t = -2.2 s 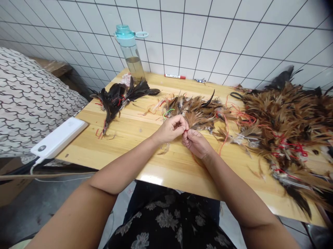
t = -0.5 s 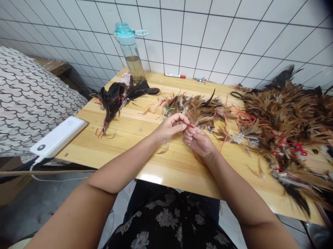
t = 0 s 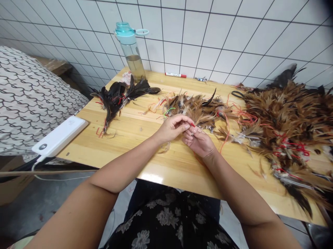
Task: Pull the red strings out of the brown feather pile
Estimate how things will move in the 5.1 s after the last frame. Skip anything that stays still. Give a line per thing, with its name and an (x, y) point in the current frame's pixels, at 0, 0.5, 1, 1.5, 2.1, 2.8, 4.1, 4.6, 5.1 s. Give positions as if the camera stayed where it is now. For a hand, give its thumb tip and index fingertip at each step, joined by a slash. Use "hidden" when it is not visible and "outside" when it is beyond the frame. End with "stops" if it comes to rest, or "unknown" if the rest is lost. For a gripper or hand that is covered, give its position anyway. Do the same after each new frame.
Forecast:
small brown feather bundle: (194, 115) (192, 116) (192, 116) (194, 116) (192, 116) (192, 117) (186, 122) stops
left hand: (190, 126)/(193, 123) (190, 126)/(190, 125) (190, 126)/(190, 126) (190, 128)/(190, 127) (189, 123)/(186, 121) (190, 128)/(189, 126) (186, 128)/(187, 128) stops
right hand: (190, 128)/(194, 133) (190, 129)/(191, 134) (189, 129)/(190, 134) (188, 128)/(192, 133) (186, 127)/(190, 132) (188, 125)/(188, 132) (188, 130)/(187, 128) (188, 130)/(188, 131) (189, 131)/(189, 131)

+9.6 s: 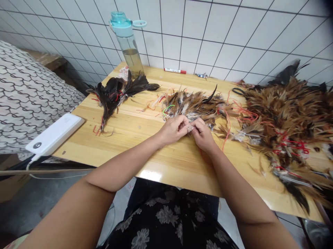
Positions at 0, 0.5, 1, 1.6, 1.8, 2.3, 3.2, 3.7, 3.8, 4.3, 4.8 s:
red string: (191, 127) (201, 151) stops
right hand: (191, 127)/(190, 130) (195, 126)/(193, 130) (193, 126)/(193, 130) (194, 124)/(191, 122) (195, 123)/(191, 122) (194, 126)/(191, 129) (194, 126)/(192, 127) (191, 128)/(190, 130) (191, 129)/(191, 130) (188, 131)/(188, 132) (190, 127)/(194, 136)

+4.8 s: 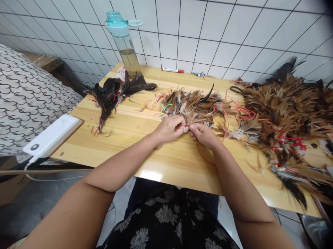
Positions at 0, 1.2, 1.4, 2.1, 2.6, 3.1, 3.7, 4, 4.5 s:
left hand: (186, 127)/(183, 129) (183, 127)/(183, 129) (183, 128)/(182, 129) (180, 126)/(179, 127) (182, 123)/(184, 122) (185, 126)/(184, 128) stops

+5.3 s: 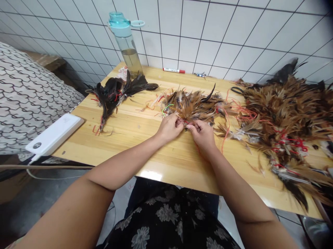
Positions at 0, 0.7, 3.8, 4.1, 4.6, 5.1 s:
small brown feather bundle: (187, 113) (189, 120) (176, 113) (175, 111) (176, 115) (179, 113)
left hand: (182, 123)/(182, 124) (185, 128)/(185, 129) (180, 119)/(179, 120) (180, 117)/(179, 117) (180, 118)/(180, 123) (180, 121)/(181, 121)
right hand: (188, 125)/(189, 128) (192, 126)/(189, 131) (203, 131)/(200, 131) (209, 123)/(206, 119) (207, 126)/(206, 122) (206, 127)/(205, 126)

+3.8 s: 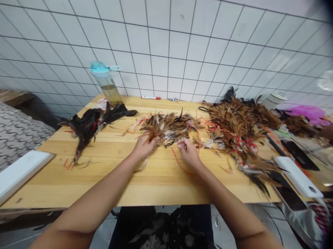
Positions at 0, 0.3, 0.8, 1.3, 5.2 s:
right hand: (179, 145)/(177, 145) (183, 137)/(180, 134) (183, 140)/(181, 136) (182, 141)/(182, 140) unknown

